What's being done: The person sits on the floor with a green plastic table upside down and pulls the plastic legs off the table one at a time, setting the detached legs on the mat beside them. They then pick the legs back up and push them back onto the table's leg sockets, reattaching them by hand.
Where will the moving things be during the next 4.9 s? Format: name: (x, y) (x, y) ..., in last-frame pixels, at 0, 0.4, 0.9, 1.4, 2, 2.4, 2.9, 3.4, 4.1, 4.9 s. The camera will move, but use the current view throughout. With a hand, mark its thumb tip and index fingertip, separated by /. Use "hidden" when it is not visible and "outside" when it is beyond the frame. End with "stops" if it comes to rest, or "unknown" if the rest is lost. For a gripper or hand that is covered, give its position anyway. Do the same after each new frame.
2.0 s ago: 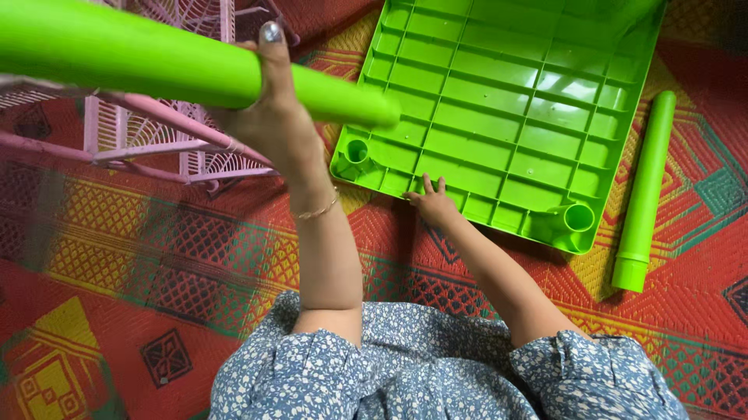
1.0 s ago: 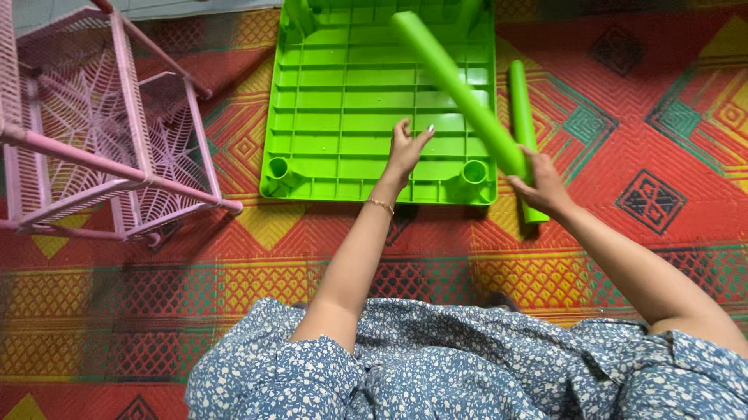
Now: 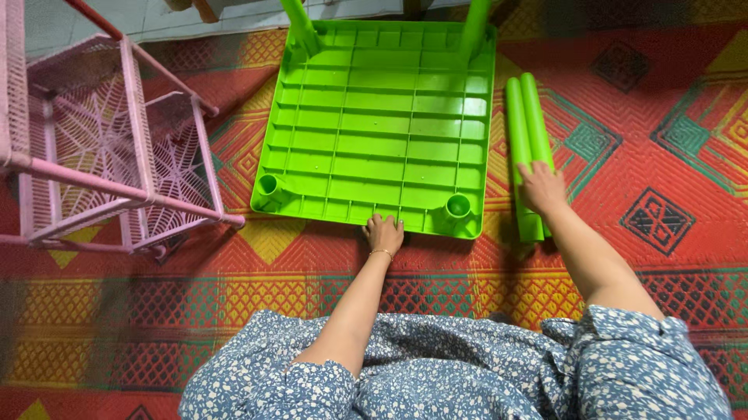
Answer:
green plastic tabletop: (376, 128) (370, 150) (379, 152) (372, 149) (371, 157) (370, 138) (362, 130) stops
green plastic table leg: (540, 146) (565, 159) stops
green plastic table leg: (477, 26) (490, 42) (557, 70) (548, 110) (547, 118) (520, 134) (500, 127) (499, 130) (503, 138) (512, 142)
green plastic table leg: (299, 21) (305, 26) (369, 21) (388, 22) (398, 19) (435, 12) (434, 25) stops
left hand: (404, 219)/(395, 218) (361, 239)/(355, 237) (353, 212)/(347, 208) (346, 252)/(337, 250) (324, 250)/(320, 247) (292, 219)/(287, 203) (291, 215)/(276, 188) (396, 202)/(375, 175) (437, 224)/(429, 205) (437, 233)/(436, 220)
right hand: (514, 185)/(514, 158) (454, 206)/(451, 196) (418, 250)/(422, 246) (390, 238)/(397, 214) (514, 117)/(539, 105) (487, 132)/(507, 131) (470, 148)/(482, 127) (471, 129)/(505, 115) (483, 169)/(488, 142) (461, 195)/(467, 170)

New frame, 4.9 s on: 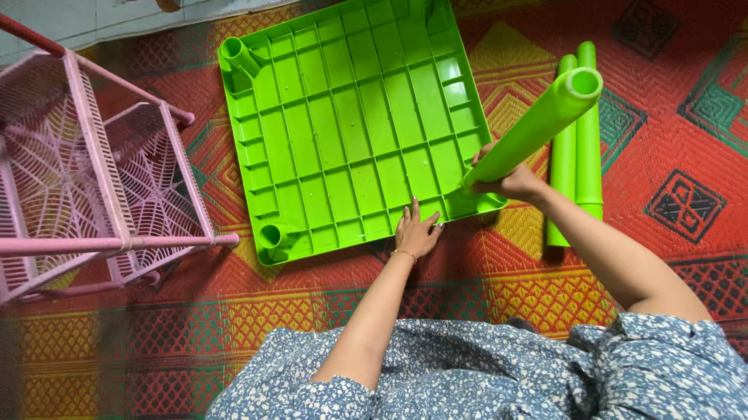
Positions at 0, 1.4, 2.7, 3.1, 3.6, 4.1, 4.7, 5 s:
green plastic tabletop: (356, 123) (356, 123) (356, 123) (350, 135) (356, 144) (388, 152) (393, 147) (393, 147)
green plastic table leg: (528, 131) (587, 146) (700, 153) (674, 151) (737, 278) stops
green plastic table leg: (418, 9) (418, 9) (418, 9) (418, 9) outside (563, 9) (623, 38) (615, 31)
left hand: (443, 225)/(441, 210) (455, 223)/(453, 208) (463, 203)/(434, 175) (460, 219)/(441, 195) (460, 242)/(446, 213) (444, 280)/(448, 246) (400, 269)/(402, 246) (395, 270)/(398, 250)
right hand: (470, 189)/(474, 160) (481, 164)/(521, 125) (614, 153)/(675, 118) (594, 166)/(638, 139) (483, 170)/(467, 155) (471, 222)/(475, 213) (473, 171)/(492, 153) (590, 32)/outside

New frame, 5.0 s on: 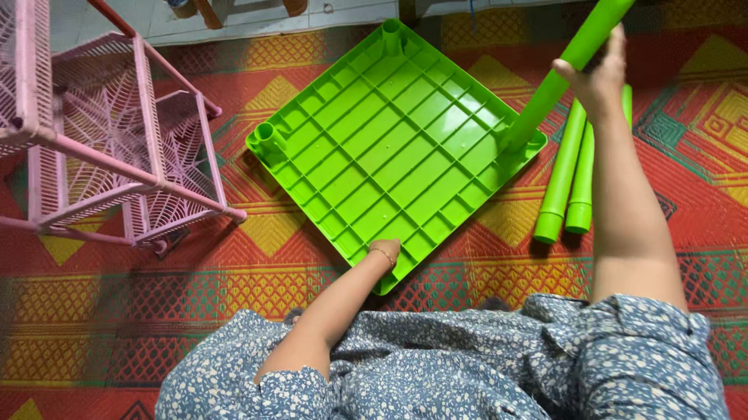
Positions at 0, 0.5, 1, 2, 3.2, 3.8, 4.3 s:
green plastic tabletop: (393, 152) (400, 154) (384, 125) (376, 118) stops
green plastic table leg: (569, 64) (584, 103) (531, 117) (523, 127) (530, 134) (561, 102) (435, 71)
left hand: (387, 265)/(391, 248) (361, 252)/(367, 243) (304, 202)/(314, 188) (406, 225)/(393, 201) (405, 221)/(395, 207) (406, 218)/(395, 206) (267, 63)/(266, 52)
right hand: (546, 57)/(610, 2) (572, 89)/(627, 48) (509, 107)/(517, 107) (472, 170)/(480, 149) (497, 138)/(511, 123) (599, 56)/(577, 56) (402, 58)/(410, 56)

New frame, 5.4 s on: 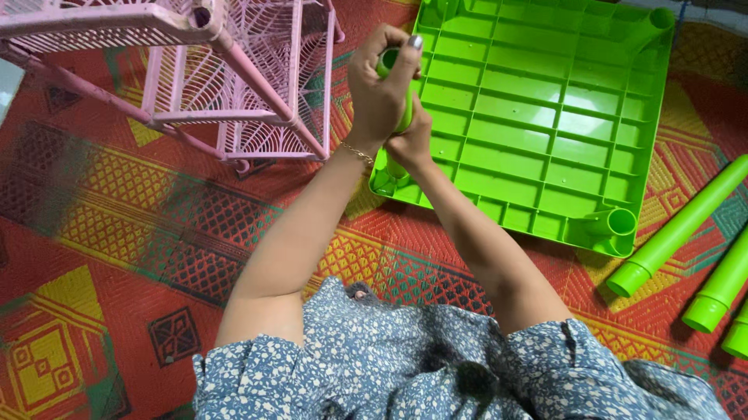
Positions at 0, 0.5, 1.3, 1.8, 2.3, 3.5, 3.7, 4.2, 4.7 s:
green plastic table leg: (680, 225) (680, 225) (680, 225) (680, 225) (680, 225) outside outside (724, 179) outside
green plastic table leg: (397, 117) (393, 120) (393, 122) (384, 105) (404, 128) (421, 139) stops
left hand: (414, 43)/(410, 58) (403, 57)/(400, 66) (408, 32)/(384, 66) (395, 55)/(378, 71) (381, 37)/(372, 57) (500, 64)/(478, 69) (526, 93)/(500, 96) (639, 152)/(608, 149) outside
right hand: (373, 124)/(391, 94) (374, 125)/(378, 77) (361, 117)/(366, 97) (353, 100)/(385, 67) (642, 205)/(648, 197) (747, 180)/outside (702, 195)/(735, 199) (621, 203)/(646, 193) (679, 216)/(692, 181)

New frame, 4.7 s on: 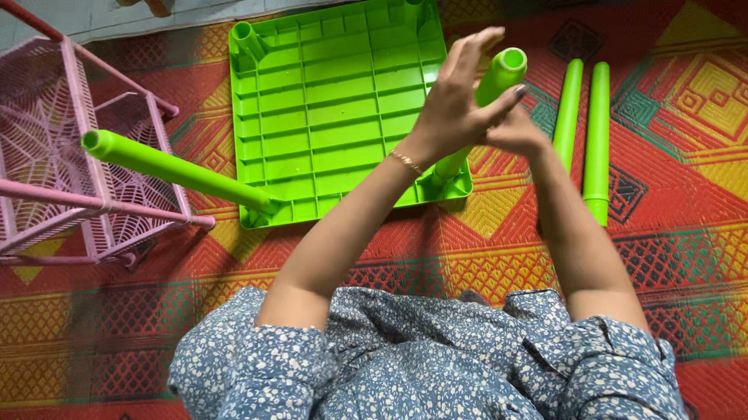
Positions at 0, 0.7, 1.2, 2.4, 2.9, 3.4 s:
green plastic tabletop: (344, 114) (344, 114) (344, 114) (367, 144) (342, 120) (333, 115)
green plastic table leg: (477, 114) (470, 135) (465, 157) (287, 223) (204, 187) (177, 173)
green plastic table leg: (178, 171) (178, 171) (178, 171) (173, 65) (198, 32) (217, 25)
left hand: (519, 93)/(497, 32) (530, 96)/(504, 108) (521, 131)/(492, 136) (281, 216)/(262, 217) (148, 115)/(139, 143) (71, 87)/(83, 123)
right hand: (463, 137)/(461, 107) (446, 136)/(481, 114) (467, 166)/(470, 139) (405, 237)/(406, 231) (463, 180)/(463, 156) (533, 194)/(558, 166)

